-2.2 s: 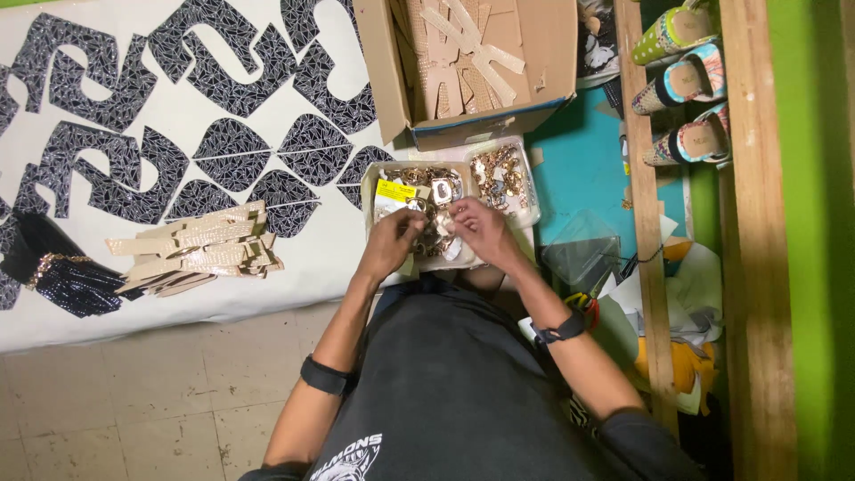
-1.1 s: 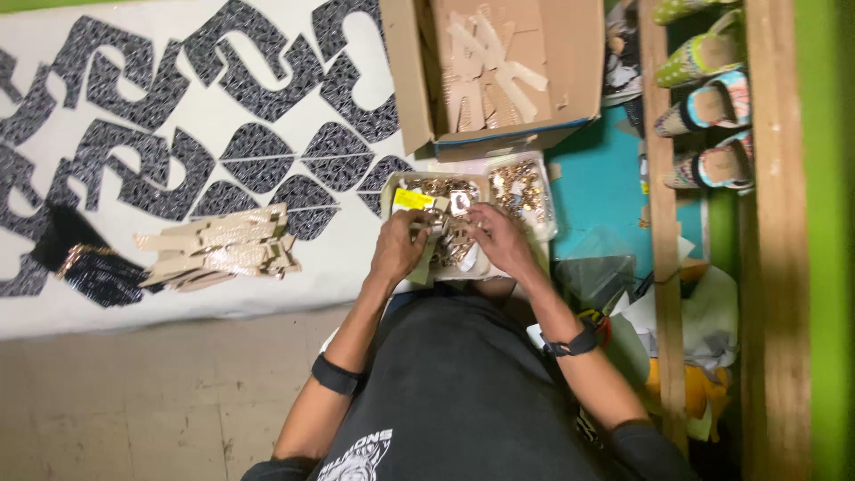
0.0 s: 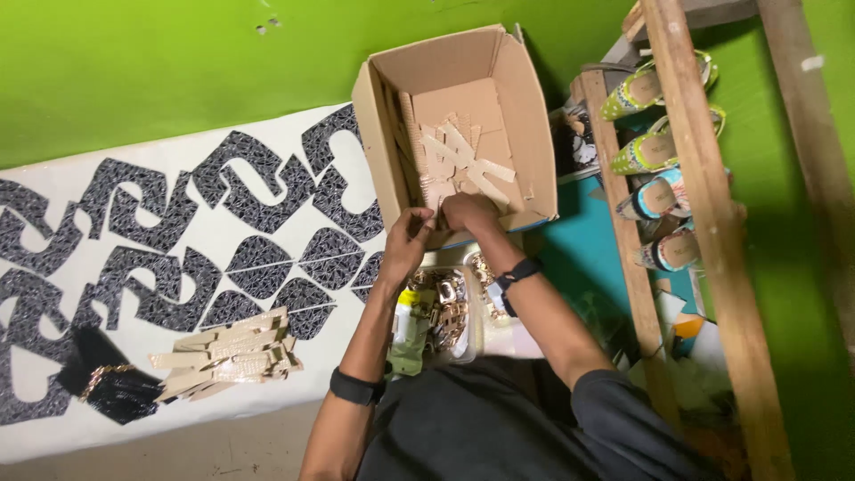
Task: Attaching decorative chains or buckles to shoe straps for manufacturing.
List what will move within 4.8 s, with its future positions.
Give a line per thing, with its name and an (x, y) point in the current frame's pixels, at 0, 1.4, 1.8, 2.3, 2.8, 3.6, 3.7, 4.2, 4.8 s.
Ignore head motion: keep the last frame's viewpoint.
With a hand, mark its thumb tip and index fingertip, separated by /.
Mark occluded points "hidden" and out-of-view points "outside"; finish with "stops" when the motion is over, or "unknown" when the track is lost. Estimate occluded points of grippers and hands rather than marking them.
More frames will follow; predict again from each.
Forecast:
beige H-shaped shoe strap: hidden (444, 288) (435, 293) (433, 301) (475, 340) (472, 337) (473, 339) stops
gold decorative chain: hidden hidden hidden (510, 302) (493, 372) (475, 340) (471, 342) (465, 354) (470, 351)
left hand: (430, 222)/(430, 215) (445, 306)/(451, 286) (430, 309)/(436, 292) (430, 321)/(433, 296) (466, 362)/(466, 320) (477, 357)/(475, 312) (470, 358)/(471, 314) (472, 363)/(472, 323) (466, 359)/(465, 327)
right hand: (448, 222)/(448, 219) (524, 303)/(523, 304) (529, 294)/(528, 293) (521, 314)/(527, 296) (507, 389)/(521, 377) (492, 364)/(501, 354) (492, 366)/(501, 356) (481, 378)/(486, 367) (490, 369)/(504, 346)

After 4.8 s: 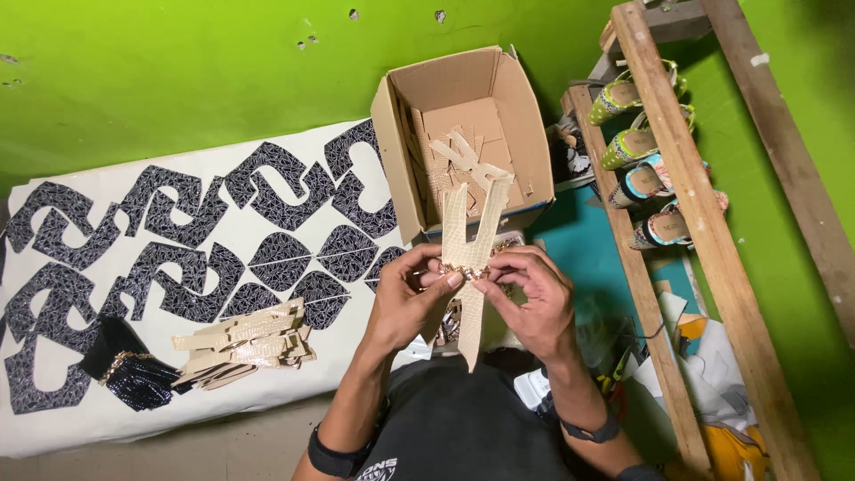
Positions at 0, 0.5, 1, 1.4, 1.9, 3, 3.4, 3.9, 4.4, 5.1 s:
beige H-shaped shoe strap: (465, 266) (465, 272) (465, 274) (443, 281) (346, 309) (341, 327) (333, 328) (343, 321) (341, 334) (341, 334)
gold decorative chain: (462, 271) (461, 274) (461, 276) (439, 283) (347, 309) (343, 325) (333, 327) (344, 322) (341, 335) (341, 335)
left hand: (459, 279)/(457, 255) (461, 283)/(461, 265) (456, 285)/(458, 266) (439, 288)/(437, 273) (343, 313)/(334, 301) (349, 343)/(330, 320) (340, 357)/(339, 332) (349, 354)/(347, 325) (429, 274)/(430, 265) (468, 225)/(459, 215)
right hand: (480, 285)/(490, 261) (479, 284)/(478, 265) (481, 285)/(480, 270) (457, 293)/(455, 276) (360, 307)/(359, 295) (353, 323)/(358, 316) (349, 328)/(343, 320) (366, 340)/(365, 332) (461, 271)/(462, 260) (472, 220)/(468, 219)

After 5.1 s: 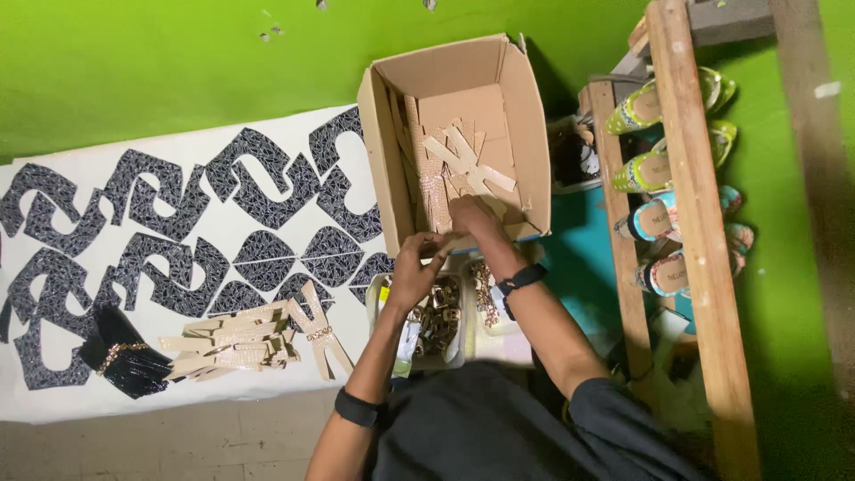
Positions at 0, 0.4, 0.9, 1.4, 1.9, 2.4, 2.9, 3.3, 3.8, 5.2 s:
tan textured H-shaped shoe strap: hidden hidden hidden (434, 194) (470, 193) (453, 231) (473, 203) (474, 213) (423, 279) (419, 304)
tan textured H-shaped shoe strap: hidden hidden hidden hidden hidden hidden hidden (444, 252) hidden (455, 183)
left hand: (444, 252)/(438, 237) (438, 252)/(434, 241) (431, 252)/(427, 242) (417, 262)/(415, 252) (406, 259)/(408, 252) (441, 249)/(439, 230) (437, 245)/(423, 221) (406, 262)/(414, 263) (401, 277)/(420, 265) (414, 315)/(413, 287)
right hand: (461, 222)/(457, 218) (439, 209)/(431, 203) (432, 222)/(435, 210) (448, 191)/(446, 180) (489, 202)/(491, 188) (470, 237)/(476, 231) (491, 220)/(498, 225) (489, 232)/(501, 206) (441, 321)/(446, 282) (500, 307)/(499, 297)

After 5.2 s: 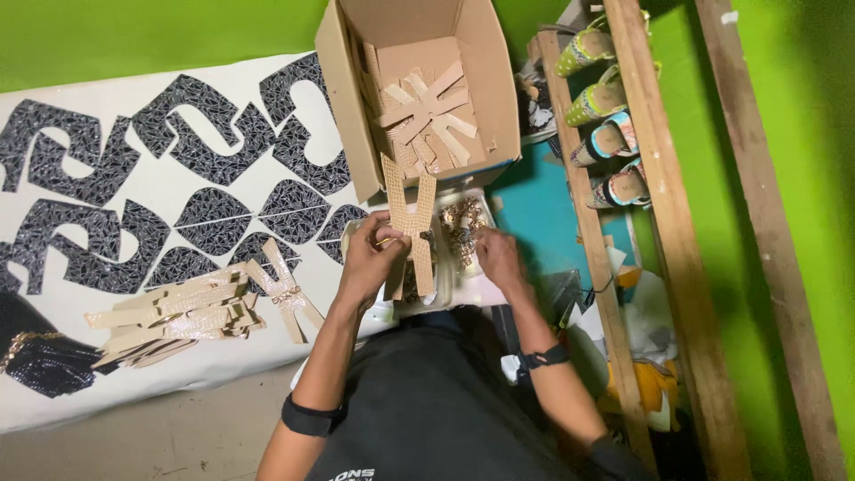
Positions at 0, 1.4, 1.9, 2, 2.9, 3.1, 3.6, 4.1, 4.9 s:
tan textured H-shaped shoe strap: (410, 231) (424, 235) (420, 234) (419, 234) (442, 248) (442, 251) (444, 258) (449, 261) (456, 262)
gold decorative chain: hidden (479, 245) (477, 239) (476, 237) (447, 247) (444, 248) (445, 256) (450, 254) (452, 256)
left hand: (407, 242)/(402, 216) (419, 246)/(416, 224) (414, 247)/(410, 222) (414, 245)/(409, 218) (436, 261)/(420, 202) (435, 264)/(419, 204) (436, 271)/(418, 207) (448, 274)/(429, 210) (447, 268)/(426, 215)
right hand: (478, 242)/(476, 235) (483, 244)/(482, 237) (476, 246)/(474, 224) (483, 241)/(477, 222) (484, 250)/(490, 226) (482, 253)/(500, 219) (486, 254)/(501, 221) (489, 253)/(519, 222) (492, 257)/(527, 226)

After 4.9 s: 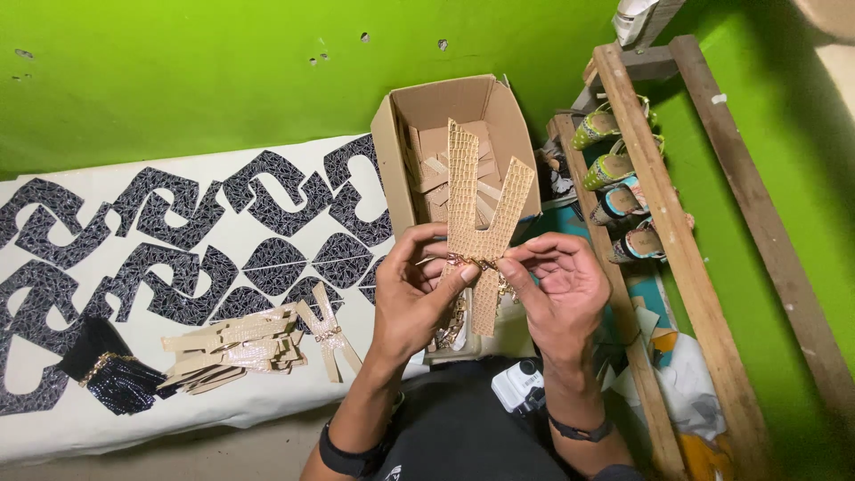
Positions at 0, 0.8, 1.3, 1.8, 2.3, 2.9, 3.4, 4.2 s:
tan textured H-shaped shoe strap: (477, 253) (473, 258) (463, 276) (434, 295) (369, 345) (341, 335) (334, 339) (334, 339)
gold decorative chain: (474, 262) (470, 264) (463, 277) (434, 297) (368, 346) (338, 336) stops
left hand: (470, 269)/(454, 229) (467, 270)/(458, 249) (449, 281)/(444, 270) (429, 302)/(423, 289) (361, 358)/(351, 348) (341, 345)/(329, 331) (354, 330)/(352, 315) (447, 248)/(446, 237)
right hand: (505, 265)/(533, 240) (497, 265)/(509, 231) (473, 285)/(471, 259) (447, 298)/(448, 272) (382, 339)/(378, 326) (352, 331)/(353, 316) (368, 325)/(368, 311) (474, 236)/(475, 227)

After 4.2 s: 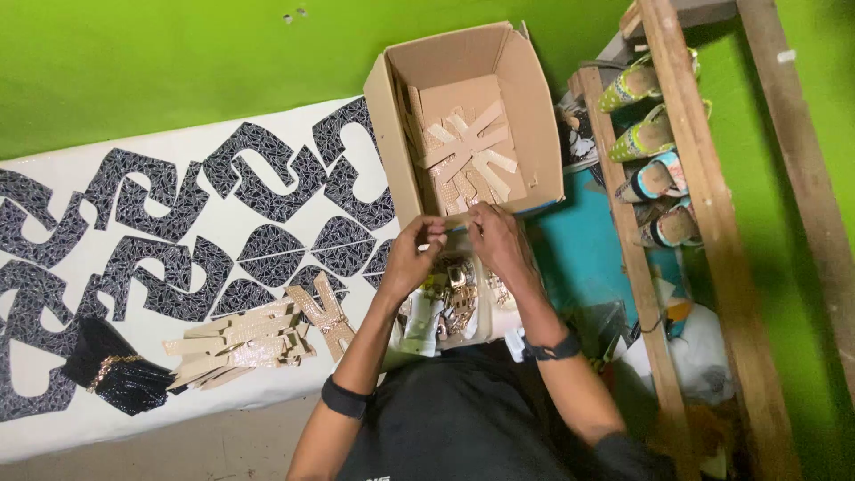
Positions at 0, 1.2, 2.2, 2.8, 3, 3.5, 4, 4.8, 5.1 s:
tan textured H-shaped shoe strap: (469, 144) (449, 201) (430, 273) (455, 262) (455, 261) (455, 265) (456, 269) (454, 266) (460, 268)
left hand: (441, 239)/(440, 225) (441, 205)/(451, 212) (433, 288)/(437, 274) (454, 286)/(452, 265) (456, 285)/(455, 261) (455, 288)/(453, 268) (455, 294)/(456, 274) (453, 291)/(453, 270) (461, 292)/(460, 271)
right hand: (472, 223)/(473, 212) (476, 258)/(479, 248) (510, 284)/(511, 274) (525, 269)/(523, 262) (520, 270)/(518, 266) (524, 277)/(519, 276) (519, 286)/(516, 280) (517, 277)/(520, 275) (511, 286)/(513, 269)

